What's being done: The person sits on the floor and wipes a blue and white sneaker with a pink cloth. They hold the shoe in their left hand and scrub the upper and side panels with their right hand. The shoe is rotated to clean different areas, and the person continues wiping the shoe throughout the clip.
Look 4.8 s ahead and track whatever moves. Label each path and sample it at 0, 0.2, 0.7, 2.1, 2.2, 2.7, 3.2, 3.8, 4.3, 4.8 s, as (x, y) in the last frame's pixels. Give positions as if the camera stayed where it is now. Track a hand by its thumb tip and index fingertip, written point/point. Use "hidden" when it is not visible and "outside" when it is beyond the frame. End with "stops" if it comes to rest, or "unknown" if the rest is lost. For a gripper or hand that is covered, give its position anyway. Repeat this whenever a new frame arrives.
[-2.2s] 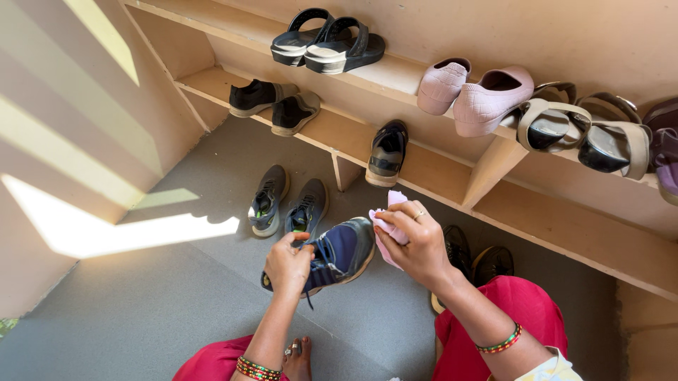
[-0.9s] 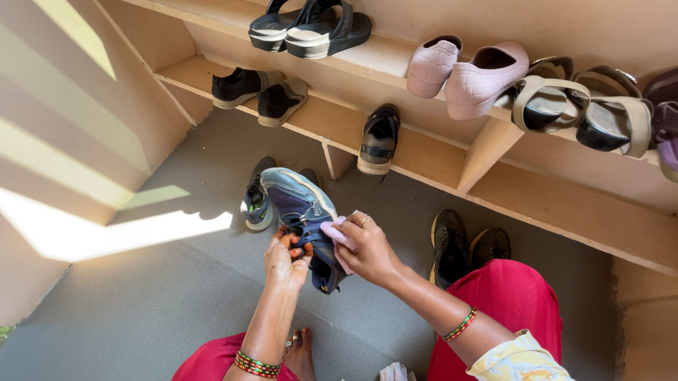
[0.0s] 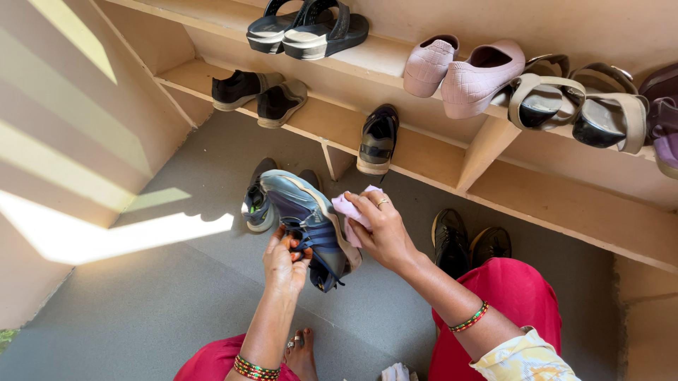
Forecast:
blue and white sneaker: (311, 224) (321, 230) (309, 223) (286, 216) (290, 215) (282, 216) (279, 216) (291, 217) (306, 203) (304, 193)
pink cloth: (353, 213) (348, 215) (352, 212) (352, 219) (334, 226) (357, 225) (358, 245) (349, 240) (341, 224) (346, 215)
left hand: (290, 235)/(287, 221) (301, 237)/(298, 226) (292, 233)/(288, 222) (278, 231)/(271, 224) (288, 230)/(279, 225) (271, 231)/(264, 226) (269, 232)/(260, 225) (286, 234)/(275, 228) (304, 217)/(292, 209) (298, 208)/(287, 202)
right hand: (352, 224)/(349, 198) (340, 227)/(338, 197) (351, 221)/(351, 193) (351, 242)/(346, 221) (335, 247)/(330, 225) (357, 242)/(350, 227) (357, 257)/(345, 247) (351, 254)/(343, 239) (340, 245)/(337, 225) (348, 227)/(347, 209)

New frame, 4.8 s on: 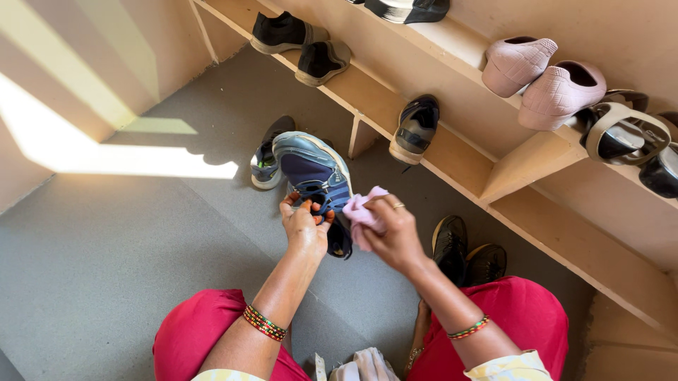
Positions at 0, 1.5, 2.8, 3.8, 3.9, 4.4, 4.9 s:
blue and white sneaker: (317, 185) (342, 251) (341, 274) (352, 275) (350, 277) (350, 275) (343, 264)
pink cloth: (363, 214) (369, 239) (355, 253) (358, 221) (359, 249) (364, 224) (364, 235)
left hand: (309, 199)/(299, 192) (358, 264)/(349, 236) (346, 298)/(333, 287) (360, 304)/(343, 293) (355, 301)/(339, 290) (358, 302)/(339, 292) (352, 293)/(332, 287)
right hand: (363, 226)/(366, 207) (374, 261)/(364, 243) (361, 269)/(342, 250) (358, 246)/(345, 226) (361, 265)/(345, 248) (358, 239)/(352, 226) (362, 236)/(356, 227)

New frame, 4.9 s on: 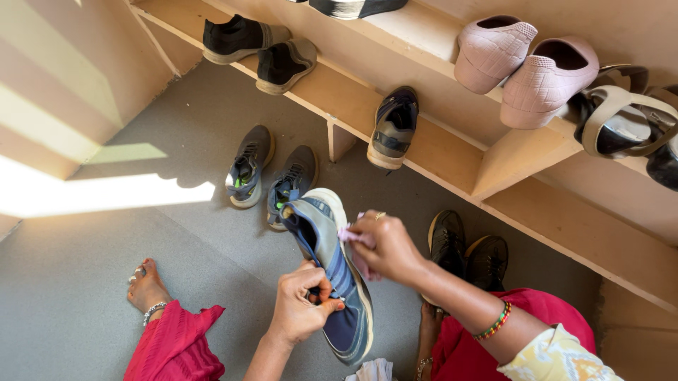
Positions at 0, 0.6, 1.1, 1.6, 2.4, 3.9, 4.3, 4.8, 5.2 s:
blue and white sneaker: (334, 273) (299, 255) (299, 253) (303, 245) (311, 238) (292, 233) (292, 235) (297, 237) (298, 239)
pink cloth: (358, 241) (352, 264) (362, 217) (345, 231) (335, 231) (342, 251) (329, 256) (336, 223) (355, 241)
left hand: (343, 305)/(322, 300) (320, 278)/(299, 277) (296, 256)/(289, 248) (279, 248)/(282, 252) (290, 245)/(293, 242) (256, 248)/(270, 238) (256, 251)/(268, 243) (262, 255)/(275, 243) (270, 253)/(275, 246)
right hand: (356, 243)/(349, 233) (345, 271)/(338, 262) (351, 243)/(346, 226) (336, 257)/(330, 245) (333, 245)/(325, 228) (345, 254)/(340, 238) (330, 268)/(325, 249) (332, 232)/(332, 213) (351, 250)/(348, 242)

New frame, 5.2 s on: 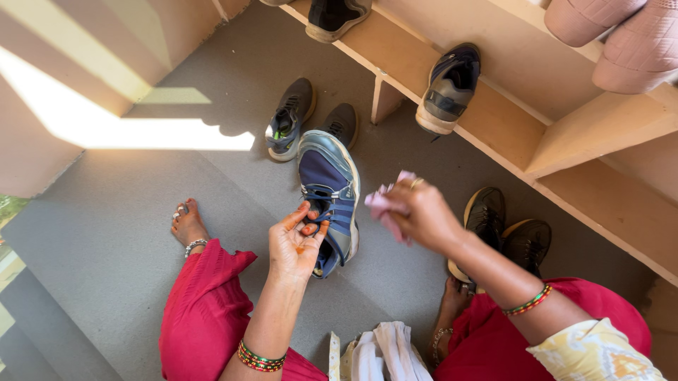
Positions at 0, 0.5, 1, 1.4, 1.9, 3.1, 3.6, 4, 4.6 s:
blue and white sneaker: (329, 199) (346, 214) (353, 219) (337, 215) (338, 224) (306, 221) (326, 219) (329, 223) (342, 215)
pink cloth: (389, 205) (387, 200) (400, 168) (425, 160) (396, 179) (370, 213) (385, 188) (380, 195) (378, 191)
left hand: (302, 209)/(307, 204) (323, 221)/(324, 214) (331, 224)/(332, 217) (328, 223)/(329, 213) (341, 228)/(342, 219) (327, 226)/(307, 238) (324, 216)/(301, 228) (321, 216)/(300, 230) (323, 218)/(310, 228)
right hand: (384, 214)/(381, 206) (386, 218)/(375, 202) (388, 199)/(379, 172) (426, 163)/(425, 137) (384, 197)/(390, 171) (378, 239)/(357, 215) (374, 215)/(372, 194) (376, 229)/(366, 213) (378, 208)/(375, 162)

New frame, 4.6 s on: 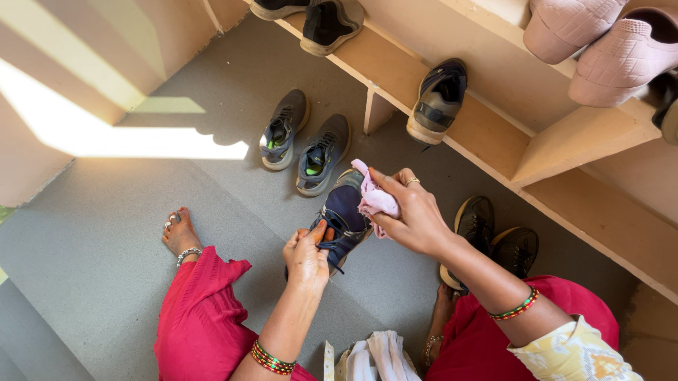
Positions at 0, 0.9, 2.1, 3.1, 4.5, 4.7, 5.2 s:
pink cloth: (375, 198) (375, 199) (377, 218) (385, 203) (370, 224) (398, 196) (397, 195)
left hand: (321, 225)/(307, 235) (321, 226)/(312, 236) (321, 223)/(308, 236) (338, 234)/(316, 236) (313, 221)/(319, 233) (312, 220)/(318, 235) (299, 218)/(307, 229)
right hand: (375, 215)/(372, 170) (364, 219)/(359, 187) (370, 234)/(362, 214) (377, 225)/(362, 201) (373, 238)/(357, 216) (383, 210)/(377, 192) (389, 212)/(379, 199)

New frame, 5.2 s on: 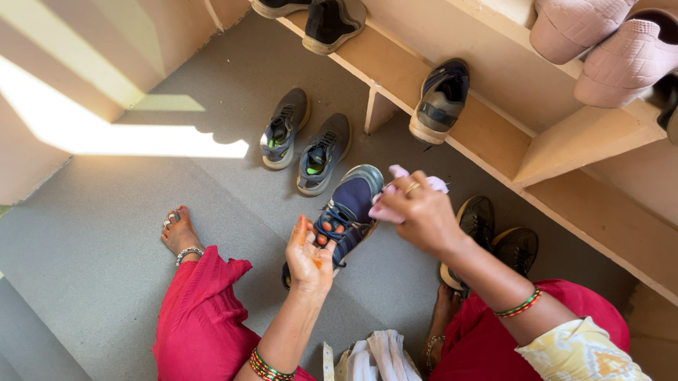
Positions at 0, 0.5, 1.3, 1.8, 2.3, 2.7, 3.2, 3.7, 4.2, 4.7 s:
blue and white sneaker: (341, 220) (328, 205) (325, 201) (322, 201) (330, 213) (339, 230) (340, 209) (338, 210) (328, 210) (326, 204)
pink cloth: (399, 196) (356, 236) (366, 227) (351, 242) (394, 190) (379, 205) (373, 190) (395, 176) (378, 211) (357, 240)
left hand: (300, 218)/(308, 229) (275, 216)/(296, 218) (268, 217)/(293, 217) (267, 218)/(291, 219) (295, 219)/(305, 222) (313, 226)/(323, 232) (311, 224)/(320, 229) (293, 218)/(306, 227) (282, 219)/(295, 227) (277, 221)/(296, 229)
right hand: (391, 213)/(381, 200) (353, 252)/(343, 235) (357, 230)/(360, 220) (344, 252)/(345, 238) (384, 190)/(385, 176) (353, 232)/(356, 222) (353, 213)/(356, 190) (394, 169)/(395, 145) (375, 205)/(377, 196) (356, 245)/(355, 237)

